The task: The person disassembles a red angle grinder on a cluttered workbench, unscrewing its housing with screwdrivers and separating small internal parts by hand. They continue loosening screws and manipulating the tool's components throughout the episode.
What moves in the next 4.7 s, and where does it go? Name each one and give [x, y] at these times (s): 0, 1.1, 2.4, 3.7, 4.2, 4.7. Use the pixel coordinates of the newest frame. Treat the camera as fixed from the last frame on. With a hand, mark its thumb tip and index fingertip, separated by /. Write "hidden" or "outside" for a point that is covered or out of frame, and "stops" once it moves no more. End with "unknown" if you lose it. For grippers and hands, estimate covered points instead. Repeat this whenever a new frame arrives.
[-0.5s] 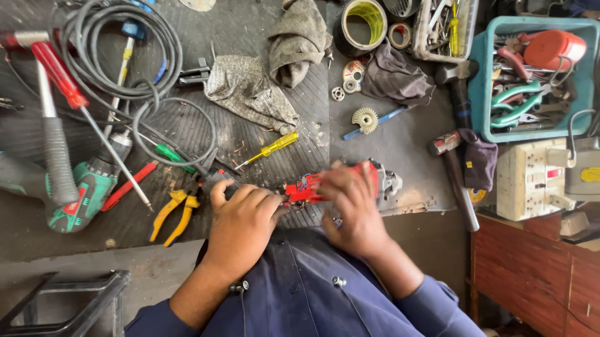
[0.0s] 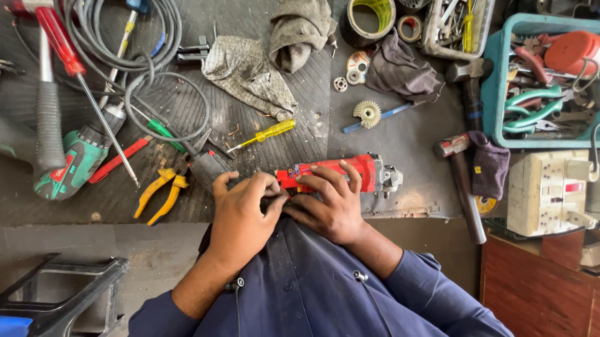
red angle grinder body: [336, 176] [336, 181] [333, 180] [339, 205] [339, 224] [326, 198]
black grinder rear cover: [211, 171] [211, 171] [211, 171] [207, 158] [210, 184] [210, 184]
left hand: [284, 196]/[274, 188] [277, 195]/[283, 173] [273, 195]/[279, 179] [251, 179]/[254, 167] [291, 196]/[294, 197] [181, 126]/[175, 119]
right hand: [290, 208]/[296, 198] [289, 208]/[294, 207] [287, 200]/[299, 204] [347, 225]/[330, 182] [347, 244]/[333, 204] [329, 215]/[315, 176]

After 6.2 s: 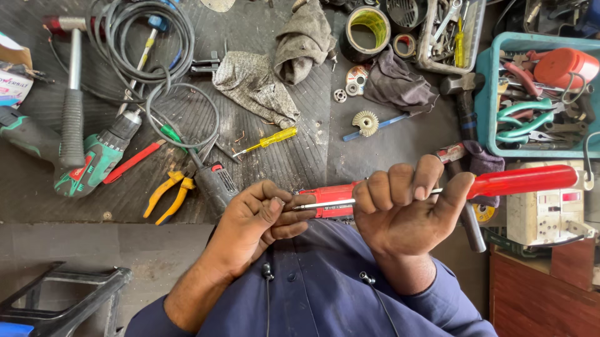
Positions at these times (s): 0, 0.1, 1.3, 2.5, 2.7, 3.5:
red angle grinder body: [337, 200] [337, 200] [337, 200] [339, 197] [338, 197] [353, 194]
long red-handled screwdriver: [459, 188] [458, 189] [272, 138] [243, 214] [257, 213] [290, 192]
left hand: [273, 198]/[285, 199] [278, 200]/[288, 201] [285, 188]/[280, 172] [287, 206]/[283, 193] [289, 204]/[284, 191] [302, 193]/[295, 177]
right hand: [472, 174]/[421, 199] [474, 174]/[420, 199] [300, 206]/[310, 144] [298, 218]/[298, 193] [299, 218]/[298, 194] [302, 204]/[302, 192]

